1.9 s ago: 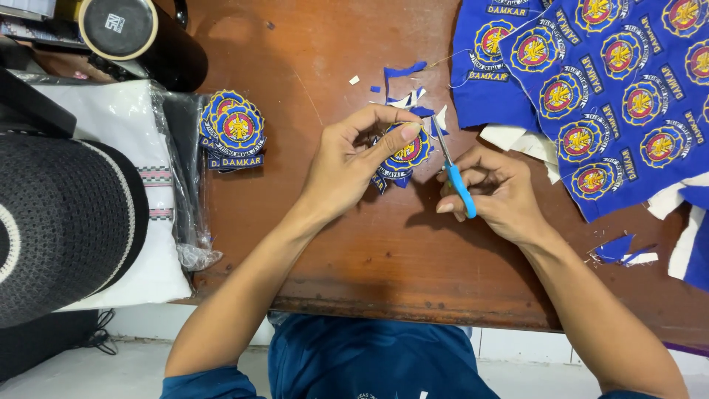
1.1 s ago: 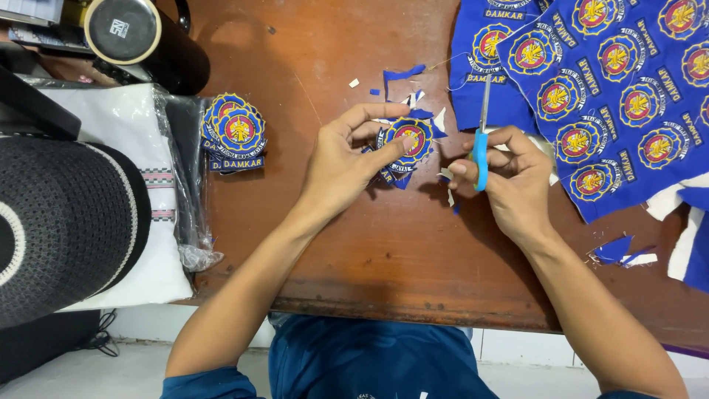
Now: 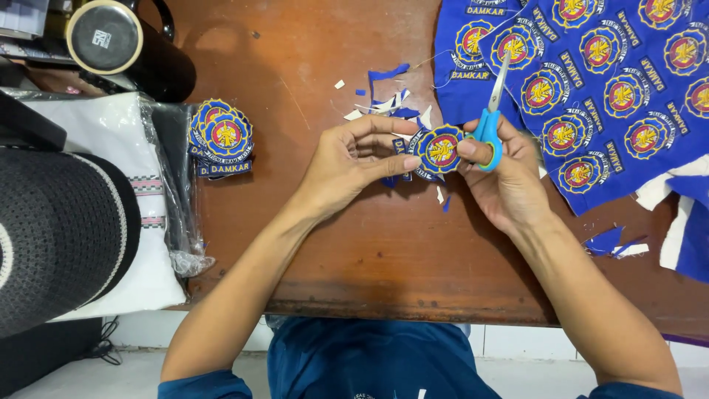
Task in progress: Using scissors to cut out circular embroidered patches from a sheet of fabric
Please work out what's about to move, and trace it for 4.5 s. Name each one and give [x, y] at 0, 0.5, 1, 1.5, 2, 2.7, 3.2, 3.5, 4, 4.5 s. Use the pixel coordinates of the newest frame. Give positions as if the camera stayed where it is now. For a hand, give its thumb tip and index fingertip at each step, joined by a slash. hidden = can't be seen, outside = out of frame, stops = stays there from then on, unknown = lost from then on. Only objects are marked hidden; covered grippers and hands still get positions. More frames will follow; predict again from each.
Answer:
blue-handled scissors: [491, 115] [491, 113] [496, 112] [487, 121] [490, 122] [493, 122] [483, 127] [490, 122] [509, 116] [488, 126]
round embroidered DAMKAR patch: [435, 150] [432, 147] [434, 141] [427, 153] [430, 150] [442, 134] [434, 139] [437, 133] [454, 123] [435, 137]
left hand: [416, 166]/[411, 126] [391, 121]/[399, 127] [407, 153]/[408, 140] [394, 139]/[413, 131] [414, 154]/[413, 149] [423, 154]/[419, 138] [412, 148]/[413, 148] [402, 153]/[401, 146] [360, 155]/[373, 145] [414, 151]/[407, 133]
right hand: [455, 144]/[463, 125] [457, 142]/[470, 124] [461, 137]/[474, 125] [452, 152]/[466, 133] [450, 148]/[474, 130] [445, 149]/[478, 130] [439, 151]/[470, 134] [441, 147]/[473, 127] [462, 136]/[496, 123] [439, 150]/[472, 132]

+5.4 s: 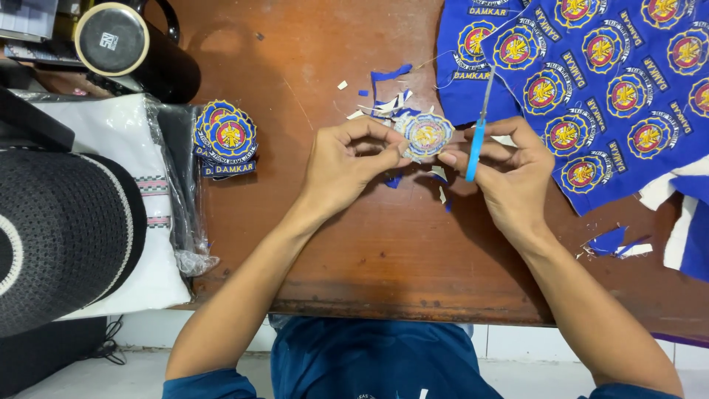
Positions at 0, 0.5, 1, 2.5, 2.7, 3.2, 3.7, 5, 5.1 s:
blue-handled scissors: [481, 125] [442, 185] [442, 179] [501, 130] [494, 131] [474, 140] [474, 140] [441, 180] [441, 178]
round embroidered DAMKAR patch: [423, 135] [418, 126] [418, 124] [458, 137] [453, 141] [442, 150] [440, 151] [422, 132] [422, 131]
left hand: [405, 154]/[405, 142] [399, 143]/[401, 137] [399, 142]/[400, 137] [390, 152]/[382, 159] [393, 164]/[393, 139] [417, 148]/[418, 149] [423, 159]/[421, 152] [406, 145]/[401, 134] [405, 143]/[400, 131]
right hand: [442, 153]/[470, 133] [440, 223]/[441, 209] [444, 213]/[443, 201] [457, 145]/[498, 127] [445, 153]/[485, 131] [435, 161]/[470, 137] [434, 161]/[468, 136] [445, 214]/[436, 203] [445, 213]/[436, 201]

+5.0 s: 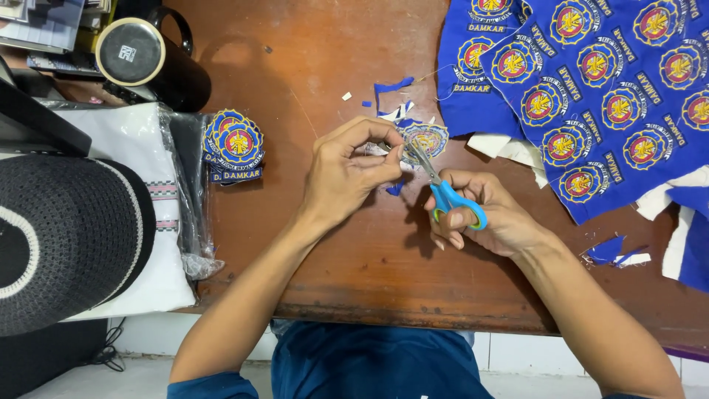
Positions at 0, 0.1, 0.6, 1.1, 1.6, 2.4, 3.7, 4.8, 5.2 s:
blue-handled scissors: [441, 188] [440, 186] [439, 188] [482, 143] [500, 136] [485, 146] [440, 194] stops
round embroidered DAMKAR patch: [422, 142] [422, 141] [420, 136] [444, 163] [456, 155] [447, 170] [424, 149] stops
left hand: [407, 154]/[402, 144] [406, 152]/[401, 141] [401, 149]/[396, 140] [426, 179]/[422, 165] [398, 173]/[399, 140] [428, 169]/[438, 163] [403, 153]/[400, 152] stops
right hand: [444, 221]/[436, 211] [444, 220]/[436, 209] [433, 223]/[437, 208] [439, 165]/[471, 148] [453, 155]/[489, 136] [438, 169]/[470, 149] [436, 230]/[440, 219] stops

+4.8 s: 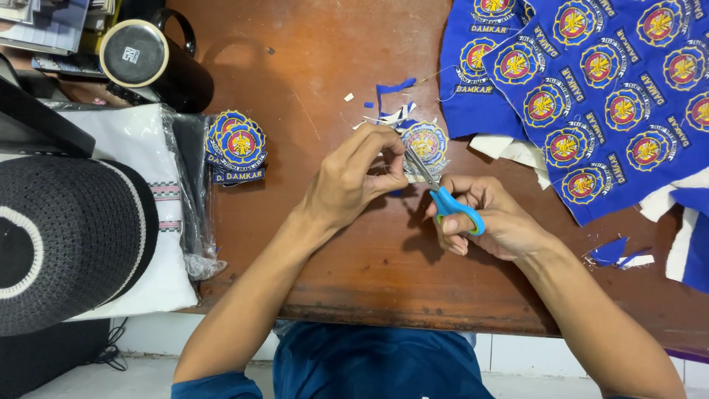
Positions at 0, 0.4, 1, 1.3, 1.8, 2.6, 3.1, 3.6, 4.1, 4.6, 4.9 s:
blue-handled scissors: [439, 193] [439, 193] [441, 193] [459, 171] [484, 149] [492, 160] [488, 164] [489, 160] [481, 154] [443, 201] [442, 193]
round embroidered DAMKAR patch: [424, 150] [421, 152] [416, 149] [414, 152] [438, 160] [450, 153] [449, 153] [447, 156] [440, 153] [429, 148] [432, 150]
left hand: [402, 152]/[399, 153] [401, 153]/[402, 154] [402, 161]/[400, 155] [403, 155]/[397, 149] [416, 169]/[415, 159] [421, 159]/[430, 151] [421, 161]/[425, 156] [420, 168]/[421, 165] [410, 151]/[413, 150] [406, 148]/[404, 144] [408, 154]/[405, 149]
right hand: [439, 228]/[441, 217] [437, 228]/[442, 216] [436, 229]/[442, 216] [441, 206]/[452, 190] [438, 173]/[467, 161] [451, 170]/[488, 158] [449, 172]/[487, 162] [448, 168]/[485, 158] [442, 170]/[471, 161] [442, 242]/[446, 224] [439, 229]/[443, 217]

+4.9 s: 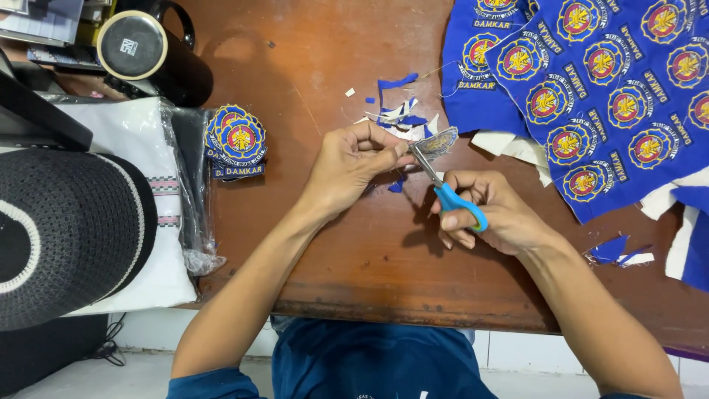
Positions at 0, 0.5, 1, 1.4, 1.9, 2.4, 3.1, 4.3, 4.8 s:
blue-handled scissors: [443, 190] [444, 190] [442, 189] [502, 141] [515, 128] [513, 130] [499, 142] [503, 143] [482, 157]
round embroidered DAMKAR patch: [433, 146] [436, 151] [435, 151] [429, 143] [455, 144] [452, 146] [439, 150] [443, 152] [430, 158]
left hand: [409, 151]/[406, 145] [410, 155]/[406, 149] [407, 153]/[406, 152] [402, 146]/[403, 147] [393, 150]/[394, 152] [384, 169]/[402, 145] [419, 165]/[424, 150] [394, 168]/[404, 139] [433, 169]/[444, 161]
right hand: [439, 226]/[444, 214] [442, 227]/[446, 214] [436, 229]/[444, 215] [462, 167]/[483, 154] [470, 149]/[497, 138] [472, 152]/[495, 141] [455, 167]/[481, 151] [460, 165]/[495, 149] [448, 174]/[474, 157]

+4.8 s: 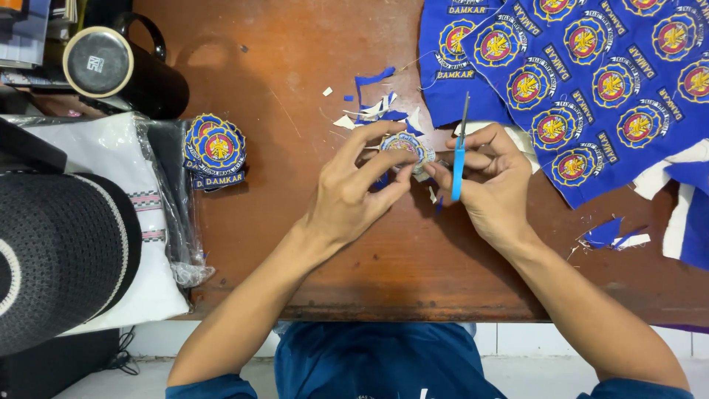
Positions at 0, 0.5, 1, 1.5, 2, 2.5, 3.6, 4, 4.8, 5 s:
blue-handled scissors: [460, 149] [464, 146] [453, 153] [467, 140] [437, 190] [432, 189] [430, 185] [424, 187] stops
round embroidered DAMKAR patch: [407, 154] [409, 153] [405, 155] [407, 159] [385, 146] [381, 145] stops
left hand: [409, 165]/[418, 157] [411, 160]/[417, 159] [409, 162]/[413, 162] [412, 163]/[408, 142] [391, 139]/[382, 124] [388, 144]/[378, 124] [387, 148]/[385, 129] [384, 142]/[373, 118] stops
right hand: [426, 168]/[453, 149] [428, 165]/[452, 147] [424, 166]/[446, 149] [430, 163]/[456, 149] [433, 237]/[429, 210] [430, 233]/[428, 214] [429, 229]/[426, 211] [419, 230]/[415, 204] stops

